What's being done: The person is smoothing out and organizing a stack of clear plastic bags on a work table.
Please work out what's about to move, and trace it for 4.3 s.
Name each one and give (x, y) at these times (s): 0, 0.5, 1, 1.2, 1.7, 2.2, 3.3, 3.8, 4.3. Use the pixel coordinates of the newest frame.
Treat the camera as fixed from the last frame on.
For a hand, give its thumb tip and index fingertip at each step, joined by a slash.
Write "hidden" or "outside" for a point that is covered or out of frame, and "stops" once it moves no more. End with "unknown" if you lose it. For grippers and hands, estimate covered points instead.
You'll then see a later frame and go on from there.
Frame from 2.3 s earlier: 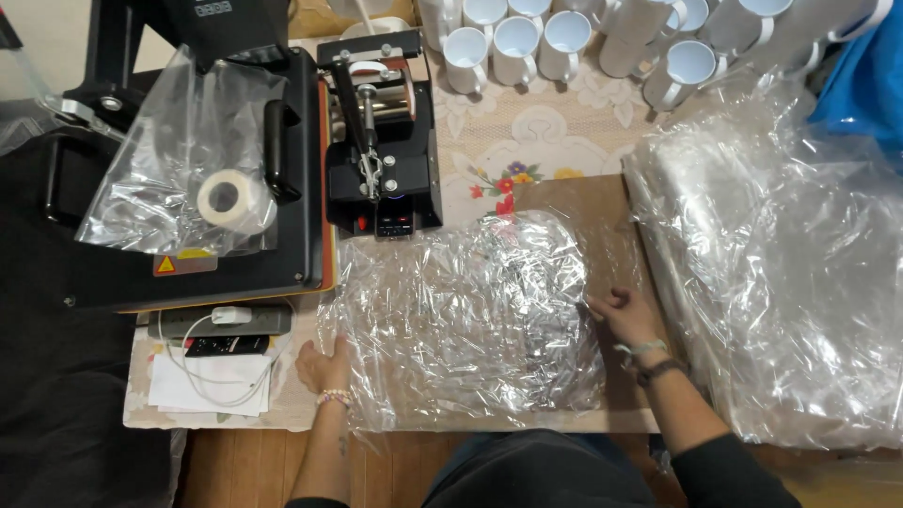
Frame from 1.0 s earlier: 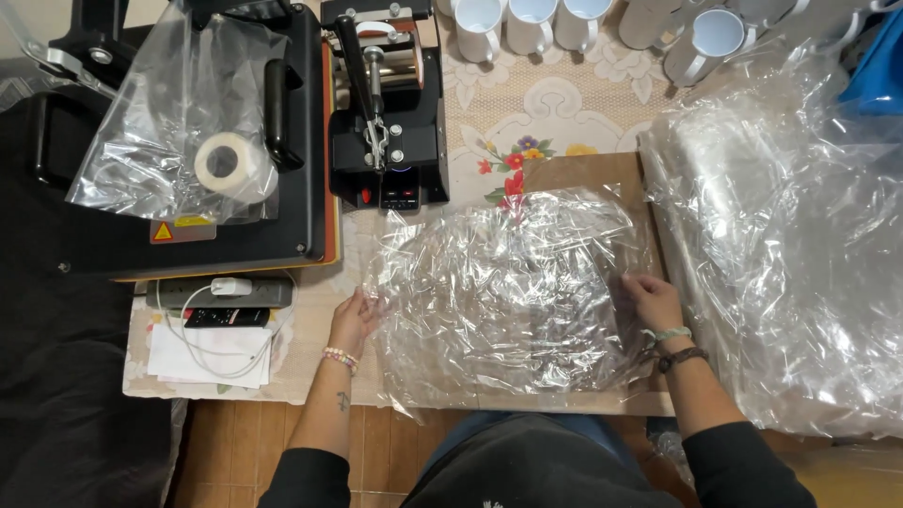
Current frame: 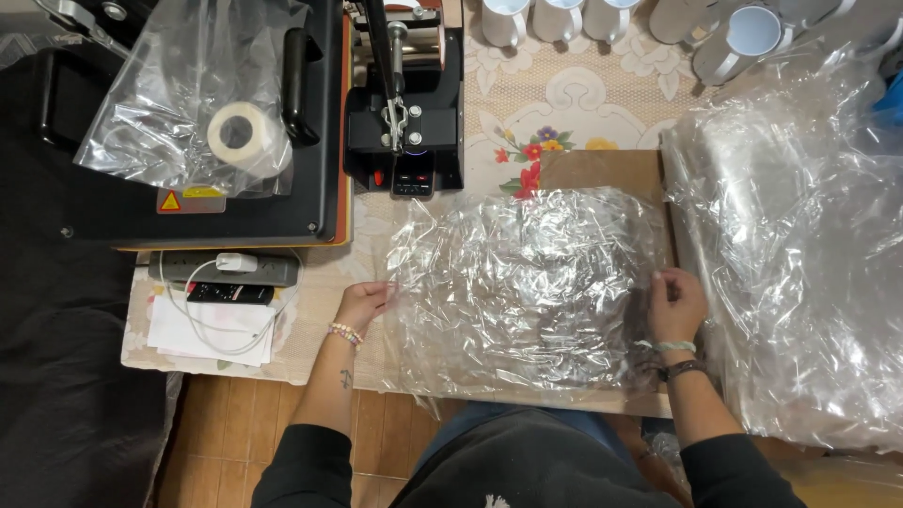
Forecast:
left hand: (392, 293)/(395, 284) (375, 271)/(388, 274) (386, 280)/(383, 279) (389, 280)/(384, 275) (387, 283)/(378, 275) (395, 281)/(393, 280) (523, 259)/(516, 224) (433, 258)/(404, 226) (527, 341)/(524, 305)
right hand: (656, 273)/(658, 277) (609, 279)/(626, 267) (628, 275)/(637, 278) (631, 274)/(638, 279) (635, 268)/(650, 268) (628, 264)/(635, 269) (521, 244)/(519, 216) (596, 243)/(624, 208) (527, 342)/(526, 306)

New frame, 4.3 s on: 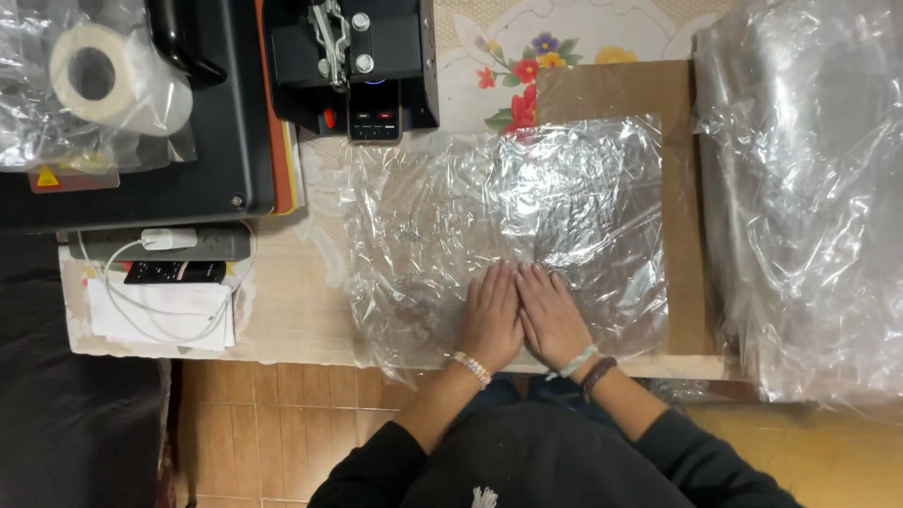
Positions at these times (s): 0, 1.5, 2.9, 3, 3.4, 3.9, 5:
clear plastic bag: (505, 243) (503, 254) (522, 243) (520, 250) (520, 257) (515, 268) (503, 267)
left hand: (521, 311)/(517, 271) (391, 364)/(384, 369) (374, 313)/(370, 312) (374, 315)/(366, 315) (373, 311)/(376, 288) (391, 297)/(387, 259) (403, 237)/(410, 214)
right hand: (520, 312)/(519, 272) (462, 389)/(430, 337) (425, 317)/(431, 308) (435, 310)/(438, 300) (495, 309)/(495, 308) (454, 373)/(460, 365) (501, 267)/(510, 224)

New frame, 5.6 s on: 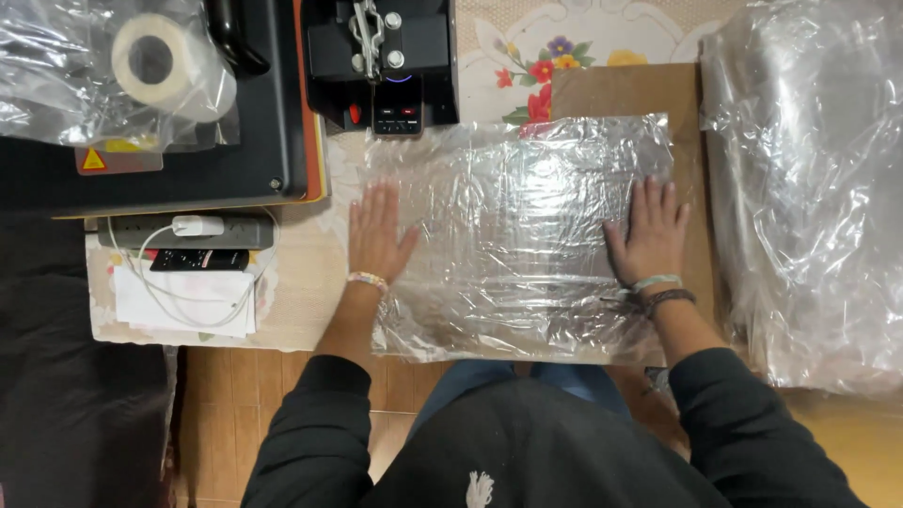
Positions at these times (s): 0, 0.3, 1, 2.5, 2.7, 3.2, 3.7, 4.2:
clear plastic bag: hidden hidden hidden (856, 206) (786, 232) (570, 255) (580, 191) (643, 228)
left hand: (420, 228)/(395, 191) (458, 264)/(447, 232) (420, 284)/(388, 245) outside outside (659, 144)/(687, 153) (386, 169)/(457, 144) (496, 150)/(594, 132)
right hand: (600, 226)/(632, 184) (574, 260)/(596, 220) (626, 308)/(654, 266) (877, 381)/(888, 388) (806, 355)/(766, 353) (717, 153)/(722, 143) (870, 79)/(845, 95) outside

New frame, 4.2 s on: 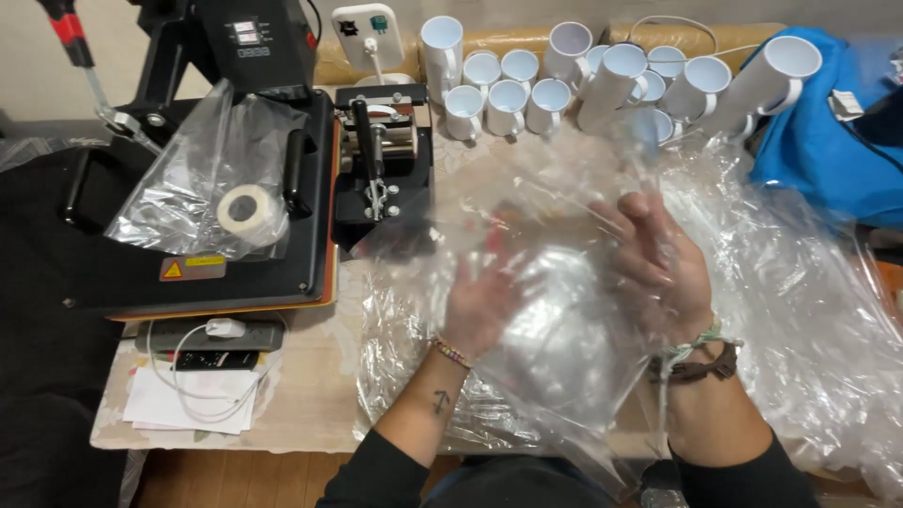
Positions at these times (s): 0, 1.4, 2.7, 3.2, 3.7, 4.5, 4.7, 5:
clear plastic bag: (543, 289) (679, 281) (502, 317) (520, 347) (520, 344) (485, 347) stops
left hand: (455, 251)/(513, 239) (528, 280)/(528, 282) (349, 355)/(327, 265) (358, 374)/(360, 312) (366, 377)/(365, 303) (366, 387)/(372, 336) stops
right hand: (654, 198)/(638, 209) (803, 209)/(783, 226) (694, 320)/(689, 213) (695, 337)/(687, 296) (686, 354)/(676, 311) (581, 357)/(591, 301) (579, 355)/(582, 297) (585, 352)/(582, 293)

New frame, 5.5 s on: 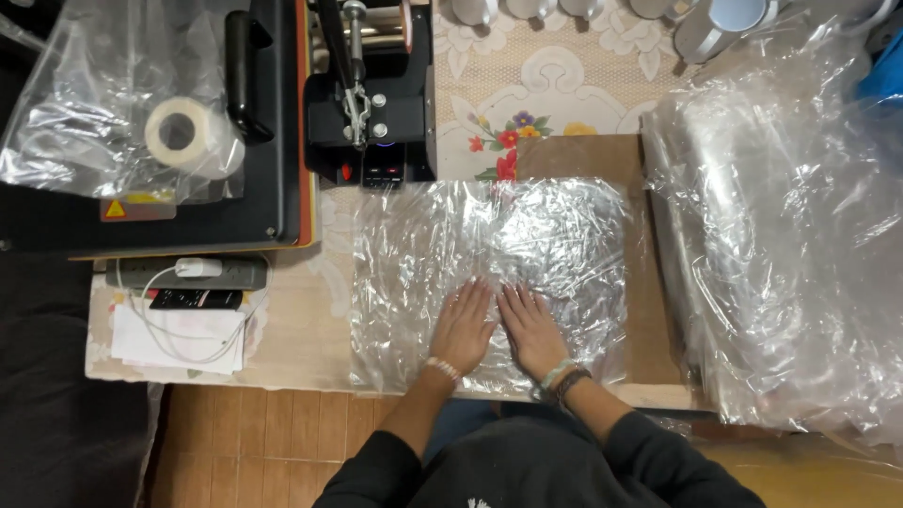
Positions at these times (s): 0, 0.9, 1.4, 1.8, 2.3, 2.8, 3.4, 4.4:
clear plastic bag: hidden hidden hidden hidden (828, 266) (793, 255) outside (498, 258)
left hand: (490, 320)/(489, 285) (472, 245)/(468, 215) (463, 242)/(433, 210) (393, 247)/(352, 223) (512, 298)/(498, 257) (489, 297)/(476, 260) (549, 278)/(538, 250) (402, 247)/(414, 238)
right hand: (504, 326)/(494, 294) (508, 254)/(504, 222) (526, 230)/(549, 190) (564, 214)/(595, 177) (688, 212)/(723, 179) outside outside (595, 255)/(592, 255)

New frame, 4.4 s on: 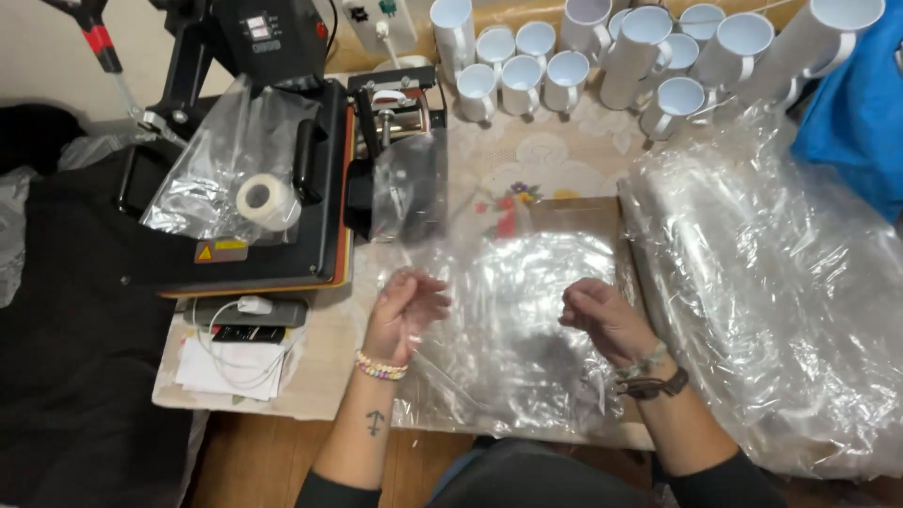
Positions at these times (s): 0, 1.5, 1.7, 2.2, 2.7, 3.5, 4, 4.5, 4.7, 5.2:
clear plastic bag: (487, 289) (495, 340) (492, 341) (495, 335) (489, 327) stops
left hand: (411, 281)/(420, 274) (381, 317)/(380, 323) (387, 327)/(385, 327) (380, 327)/(370, 328) (504, 364)/(492, 331) (437, 373)/(423, 348) (530, 385)/(520, 347) (506, 328)/(503, 296) (496, 314)/(490, 284) (465, 315)/(427, 285)
right hand: (574, 291)/(573, 293) (612, 289)/(611, 299) (611, 292)/(614, 297) (611, 288)/(622, 286) (520, 366)/(514, 334) (539, 369)/(544, 330) (553, 381)/(563, 341) (527, 335)/(524, 307) (500, 310)/(491, 284) (558, 278)/(585, 247)

